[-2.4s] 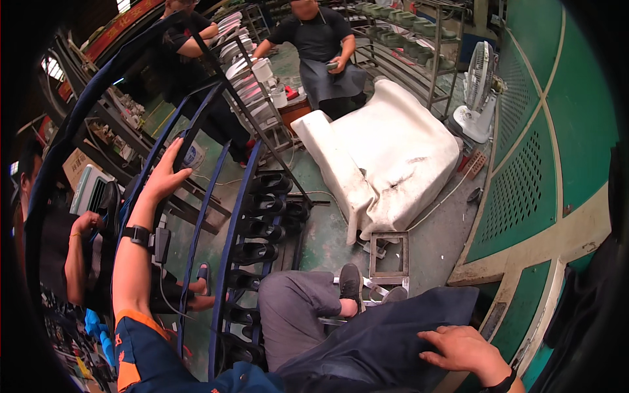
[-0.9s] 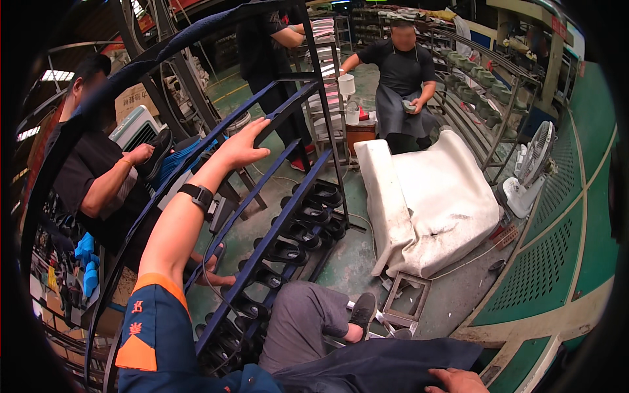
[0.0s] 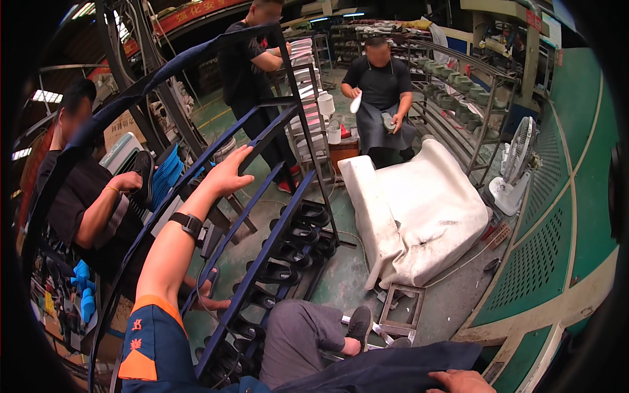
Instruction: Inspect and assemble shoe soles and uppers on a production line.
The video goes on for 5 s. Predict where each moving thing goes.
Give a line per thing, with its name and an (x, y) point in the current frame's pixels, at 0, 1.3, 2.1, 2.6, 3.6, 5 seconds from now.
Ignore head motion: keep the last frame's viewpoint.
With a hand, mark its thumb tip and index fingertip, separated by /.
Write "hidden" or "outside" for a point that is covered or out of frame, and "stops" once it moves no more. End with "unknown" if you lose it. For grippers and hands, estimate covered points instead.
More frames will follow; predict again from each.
right hand: (432, 392)/(435, 375) (431, 392)/(435, 375) (422, 392)/(426, 375) (423, 391)/(427, 374) (509, 344)/(519, 319) (461, 376)/(464, 355)

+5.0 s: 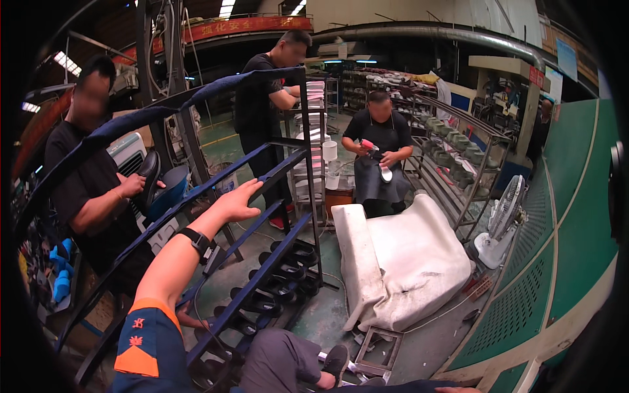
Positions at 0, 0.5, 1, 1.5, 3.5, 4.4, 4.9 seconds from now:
right hand: outside/(440, 388) (511, 354)/(534, 328) outside/(447, 377) outside/(441, 391) unknown

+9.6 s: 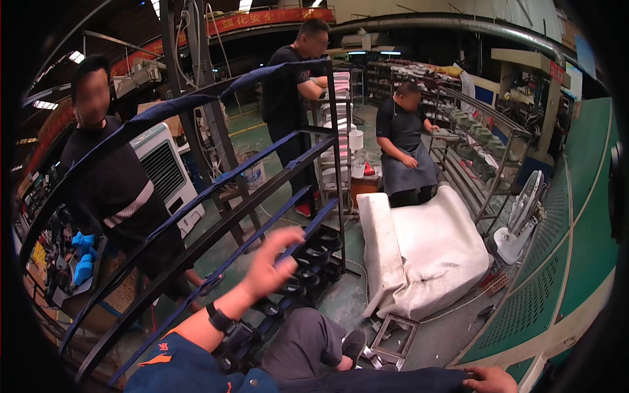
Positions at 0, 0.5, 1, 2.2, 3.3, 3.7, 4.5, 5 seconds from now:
left hand: (294, 265)/(298, 232) (321, 338)/(325, 332) (321, 336)/(325, 331) (314, 328)/(318, 323) (372, 379)/(383, 377) outside (373, 337)/(378, 329) (387, 342)/(393, 350)

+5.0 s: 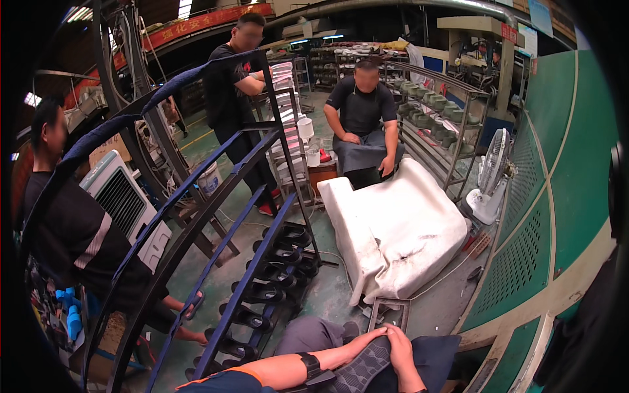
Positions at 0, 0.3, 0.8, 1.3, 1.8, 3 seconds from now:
left hand: (383, 331)/(391, 337) (389, 341)/(398, 340) (389, 340)/(397, 334) (378, 323)/(386, 321) (378, 325)/(388, 326) (380, 333)/(387, 339)
right hand: (391, 332)/(386, 328) (478, 333)/(503, 295) (432, 319)/(429, 308) (393, 333)/(383, 328) (397, 335)/(398, 318) (387, 342)/(374, 342)

